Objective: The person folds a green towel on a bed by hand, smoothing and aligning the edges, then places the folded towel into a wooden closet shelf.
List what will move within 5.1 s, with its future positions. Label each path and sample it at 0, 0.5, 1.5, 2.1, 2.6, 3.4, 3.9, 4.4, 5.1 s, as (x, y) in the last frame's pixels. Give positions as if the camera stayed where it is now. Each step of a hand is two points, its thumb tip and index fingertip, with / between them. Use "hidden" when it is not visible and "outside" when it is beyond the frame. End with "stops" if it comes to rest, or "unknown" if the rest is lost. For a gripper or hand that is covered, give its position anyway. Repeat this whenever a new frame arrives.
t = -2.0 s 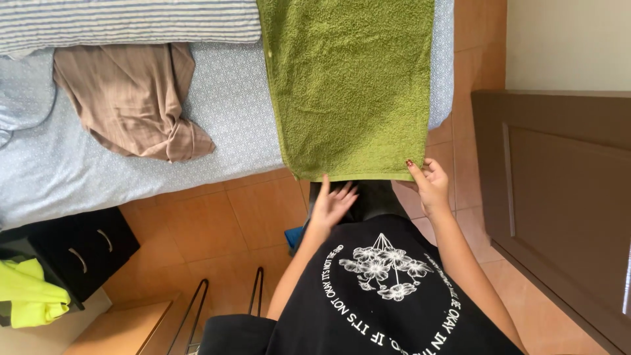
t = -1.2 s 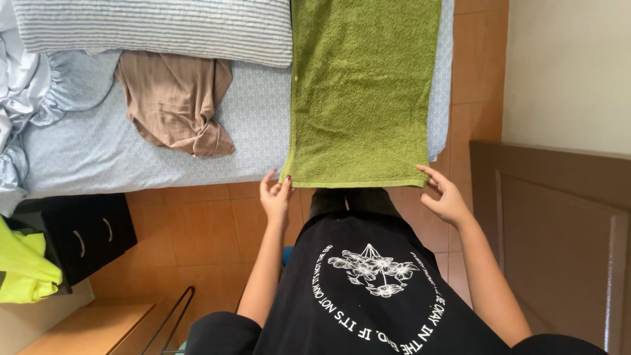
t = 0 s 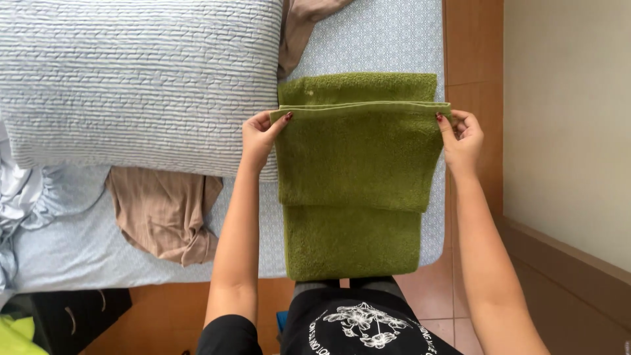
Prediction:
green towel: (357, 173) (353, 153) (354, 148) (354, 154) (354, 169) (357, 189) (372, 256) (385, 180) (357, 228)
left hand: (286, 119)/(285, 112) (283, 85)/(282, 88) (324, 101)/(314, 78) (316, 140)/(303, 114) (289, 225)/(271, 215) (285, 191)/(290, 194) (268, 216)/(278, 212) (226, 209)/(238, 193) (297, 276)/(290, 271)
right hand: (443, 117)/(446, 114) (442, 81)/(437, 88) (406, 94)/(415, 76) (424, 137)/(444, 120) (416, 231)/(429, 224) (430, 188)/(424, 189) (487, 205)/(470, 202) (549, 181)/(539, 160) (419, 273)/(422, 268)

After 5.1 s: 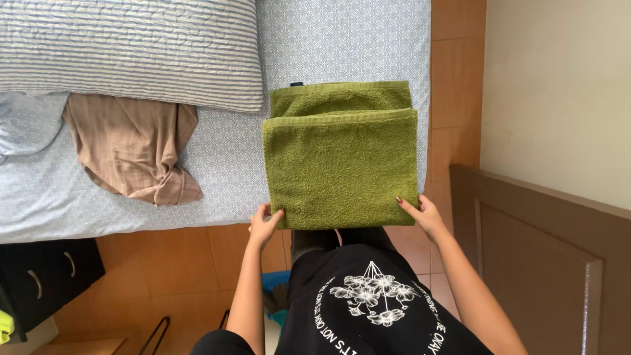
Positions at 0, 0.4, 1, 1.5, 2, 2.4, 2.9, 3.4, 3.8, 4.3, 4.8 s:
green towel: (342, 158) (343, 157) (347, 154) (348, 140) (345, 133) (346, 135) (349, 136) (346, 142) stops
left hand: (281, 210)/(274, 207) (279, 152)/(276, 152) (282, 185)/(276, 165) (268, 112)/(261, 99) (281, 154)/(266, 151) (280, 191)/(279, 194) (278, 193)/(277, 189) (280, 198)/(276, 204) (285, 193)/(272, 190) (293, 195)/(296, 199) (274, 180)/(273, 176)
right hand: (403, 200)/(406, 198) (402, 134)/(417, 130) (432, 173)/(432, 157) (428, 113)/(435, 95) (415, 97)/(426, 81) (412, 172)/(412, 164) (416, 187)/(416, 170) (413, 190)/(410, 186) (411, 182)/(424, 176) (414, 188)/(411, 189) (421, 160)/(425, 151)

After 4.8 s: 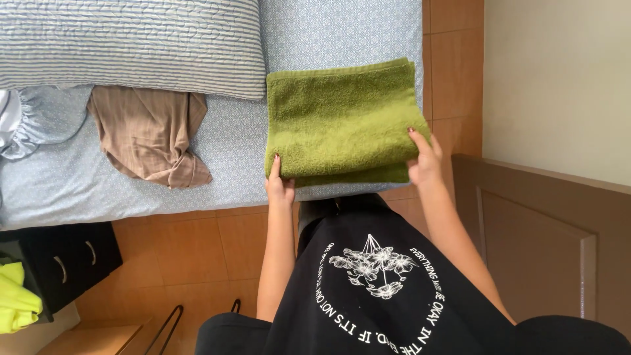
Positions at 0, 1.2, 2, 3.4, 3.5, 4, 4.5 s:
left hand: (277, 159)/(276, 157) (293, 158)/(276, 160) (333, 147)/(322, 124) (303, 91)/(289, 82) (299, 89)/(281, 82) (290, 86)/(285, 86) (222, 147)/(223, 144)
right hand: (412, 134)/(416, 127) (401, 157)/(417, 154) (353, 147)/(356, 124) (342, 122)/(349, 101) stops

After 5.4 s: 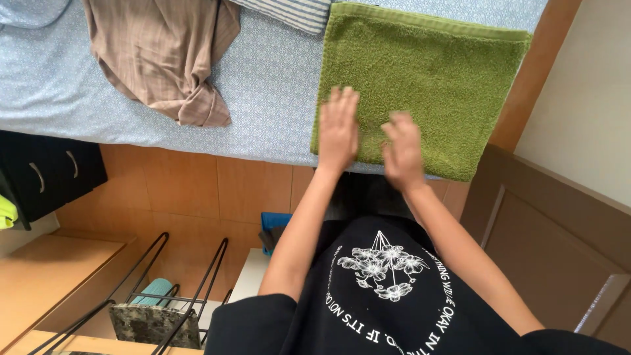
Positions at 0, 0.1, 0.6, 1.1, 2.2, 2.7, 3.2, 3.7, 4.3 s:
green towel: (414, 91) (414, 91) (414, 91) (414, 91) (412, 95) (423, 96) (450, 159) (398, 122) (394, 121)
left hand: (351, 124)/(351, 98) (376, 135)/(381, 105) (353, 118)/(345, 89) (341, 101)/(329, 73) (355, 162)/(357, 128) (343, 149)/(351, 134) (357, 138)/(367, 107) (324, 103)/(299, 89) (330, 167)/(321, 156)
right hand: (384, 148)/(384, 128) (419, 140)/(431, 116) (423, 132)/(445, 106) (470, 117)/(496, 96) (432, 177)/(440, 149) (461, 181)/(469, 155) (570, 180)/(571, 130) (473, 95)/(499, 71) (465, 147)/(499, 131)

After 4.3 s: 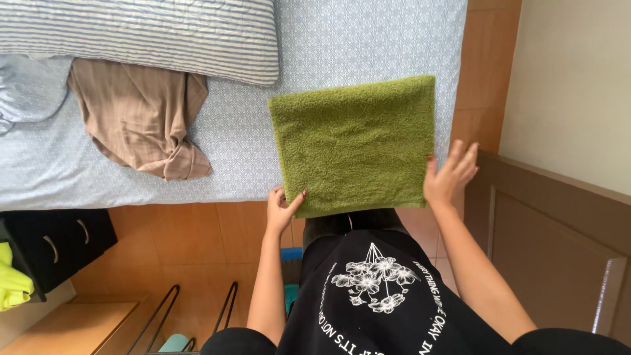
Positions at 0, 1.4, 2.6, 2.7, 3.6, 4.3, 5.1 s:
green towel: (355, 146) (356, 158) (333, 138) (332, 138) (328, 134) (241, 227) outside
left hand: (302, 197)/(295, 188) (294, 143)/(287, 119) (303, 230)/(299, 202) (300, 227)/(297, 199) (274, 167)/(277, 159) (190, 281)/(189, 257) outside
right hand: (422, 159)/(448, 140) (419, 134)/(414, 112) (408, 196)/(392, 177) (408, 197)/(395, 176) (392, 123)/(389, 116) (293, 185)/(290, 168) outside

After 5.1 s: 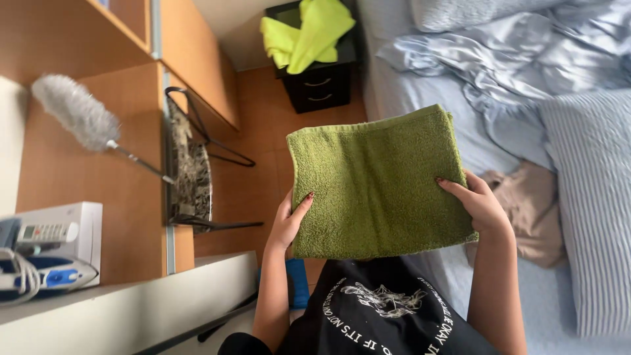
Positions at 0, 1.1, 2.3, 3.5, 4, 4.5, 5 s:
green towel: (377, 185) outside outside outside outside stops
left hand: (309, 199)/(309, 181) (187, 23)/(184, 23) outside (49, 13)/(37, 30) outside outside (80, 16)/(84, 40)
right hand: (444, 183)/(440, 171) outside outside outside outside outside outside

